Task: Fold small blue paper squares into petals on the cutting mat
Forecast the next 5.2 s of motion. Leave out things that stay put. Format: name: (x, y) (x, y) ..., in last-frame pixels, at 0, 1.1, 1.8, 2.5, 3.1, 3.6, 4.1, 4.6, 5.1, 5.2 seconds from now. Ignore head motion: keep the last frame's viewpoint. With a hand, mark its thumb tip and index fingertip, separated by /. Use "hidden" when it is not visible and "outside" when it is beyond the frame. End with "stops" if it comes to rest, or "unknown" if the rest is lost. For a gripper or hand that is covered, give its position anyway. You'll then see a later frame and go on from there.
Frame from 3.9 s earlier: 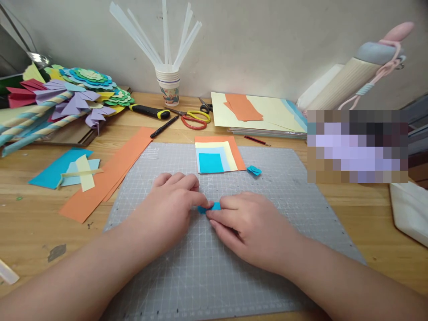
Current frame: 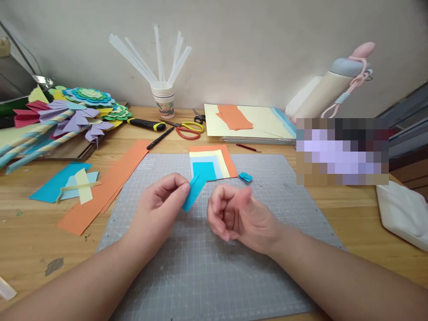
small blue folded paper: (194, 193) (212, 203) (209, 209) (207, 208) (210, 210) (211, 210) (207, 205) stops
left hand: (194, 184)/(190, 201) (214, 204)/(217, 209) (210, 202)/(205, 209) (210, 200)/(204, 209) (212, 205)/(207, 213) (209, 203)/(203, 210) (212, 197)/(209, 205) (214, 199)/(212, 206) (214, 200)/(212, 208) (214, 199)/(214, 204)
right hand: (250, 184)/(223, 212) (223, 189)/(227, 207) (213, 204)/(213, 208) (213, 202)/(218, 211) (216, 204)/(220, 213) (218, 198)/(218, 209) (219, 201)/(217, 209) (220, 203)/(221, 208) stops

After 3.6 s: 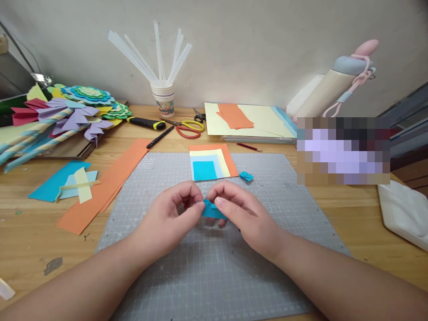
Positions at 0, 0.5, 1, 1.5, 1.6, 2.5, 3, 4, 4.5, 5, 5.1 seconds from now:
left hand: (210, 202)/(204, 210) (212, 196)/(209, 205) (215, 199)/(213, 206) (214, 199)/(212, 208) (215, 199)/(215, 203) (217, 194)/(214, 205) (214, 196)/(210, 208) (218, 211)/(215, 215) (217, 209)/(212, 216) (214, 199)/(208, 205) (215, 197)/(210, 207)
right hand: (219, 198)/(219, 208) (220, 201)/(217, 208) (220, 202)/(222, 207) (220, 204)/(223, 208) (221, 201)/(223, 207) (220, 201)/(225, 211) (219, 201)/(224, 210) (215, 201)/(221, 210) (221, 191)/(221, 200) (210, 212)/(214, 219) (212, 208)/(214, 216)

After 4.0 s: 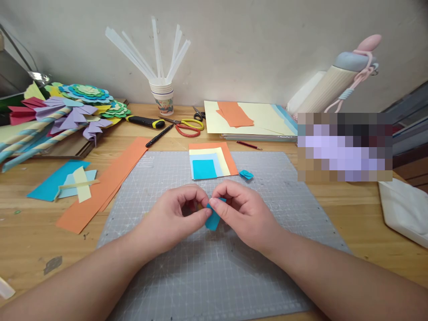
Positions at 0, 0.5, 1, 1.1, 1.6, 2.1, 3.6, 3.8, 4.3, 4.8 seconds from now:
small blue folded paper: (214, 215) (213, 212) (208, 202) (210, 200) (217, 197) (219, 197) (218, 199) (218, 198) (215, 202) (217, 199)
left hand: (218, 209)/(214, 214) (216, 207)/(212, 214) (214, 197)/(208, 203) (214, 196)/(210, 205) (215, 196)/(215, 205) (219, 200)/(218, 203) (217, 201)/(211, 208) (217, 198)/(215, 209) (215, 202)/(210, 218) (217, 199)/(213, 208)
right hand: (215, 200)/(221, 208) (221, 190)/(221, 199) (210, 211)/(213, 218) (212, 207)/(214, 215) (218, 198)/(218, 204) (220, 198)/(221, 204) (217, 202)/(221, 210) (219, 204)/(222, 212) (214, 209)/(219, 215) (217, 204)/(222, 214)

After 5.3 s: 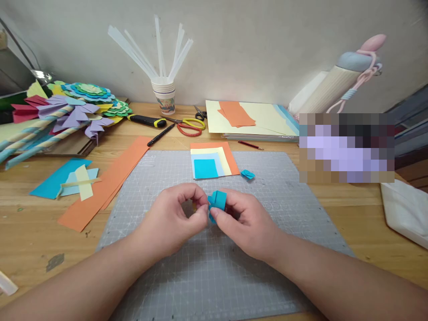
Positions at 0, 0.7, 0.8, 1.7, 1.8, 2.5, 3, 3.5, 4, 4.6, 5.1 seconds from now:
left hand: (210, 208)/(209, 213) (219, 199)/(217, 207) (220, 201)/(216, 207) (221, 199)/(213, 212) (222, 200)/(212, 212) (217, 205)/(206, 223) (220, 201)/(213, 206) (217, 194)/(216, 203) (220, 204)/(214, 210) (219, 204)/(214, 209) (219, 200)/(214, 207)
right hand: (218, 211)/(227, 220) (222, 204)/(220, 213) (223, 205)/(220, 214) (221, 207)/(221, 218) (220, 208)/(223, 218) (219, 205)/(224, 217) (218, 205)/(228, 216) (220, 200)/(223, 209) (220, 207)/(224, 214) (220, 208)/(228, 216) (220, 203)/(229, 214)

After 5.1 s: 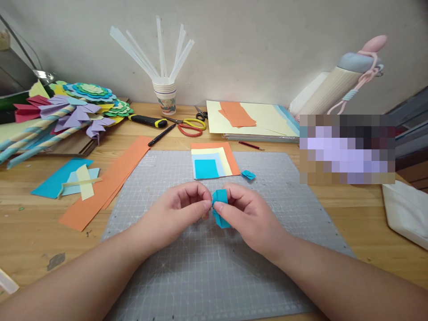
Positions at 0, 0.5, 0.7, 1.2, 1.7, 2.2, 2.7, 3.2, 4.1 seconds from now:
small blue folded paper: (221, 208) (220, 213) (216, 215) (218, 206) (216, 206) (216, 208) (216, 212) (215, 214) (217, 200)
left hand: (220, 201)/(214, 207) (219, 208)/(215, 212) (211, 216)/(208, 218) (218, 195)/(216, 204) (220, 197)/(213, 205) (219, 197)/(213, 207) (218, 199)/(211, 212) (214, 202)/(209, 217) (211, 198)/(208, 205)
right hand: (220, 203)/(230, 214) (221, 208)/(231, 218) (219, 214)/(226, 225) (219, 199)/(226, 208) (220, 203)/(225, 212) (220, 202)/(226, 213) (219, 207)/(225, 216) (218, 209)/(224, 219) (231, 180)/(223, 198)

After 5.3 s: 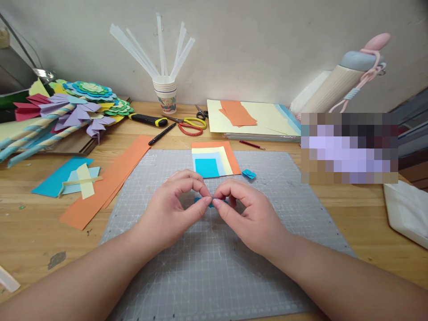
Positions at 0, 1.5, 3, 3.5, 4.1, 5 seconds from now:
small blue folded paper: (210, 202) (213, 200) (215, 202) (213, 194) (222, 189) (221, 195)
left hand: (215, 196)/(213, 201) (215, 193)/(212, 201) (209, 201)/(218, 205) (203, 202)/(222, 205) (219, 195)/(214, 198) (217, 194)/(208, 209)
right hand: (220, 201)/(221, 206) (221, 197)/(223, 200) (223, 203)/(226, 208) (233, 182)/(229, 217) (228, 193)/(224, 205) (223, 202)/(221, 214)

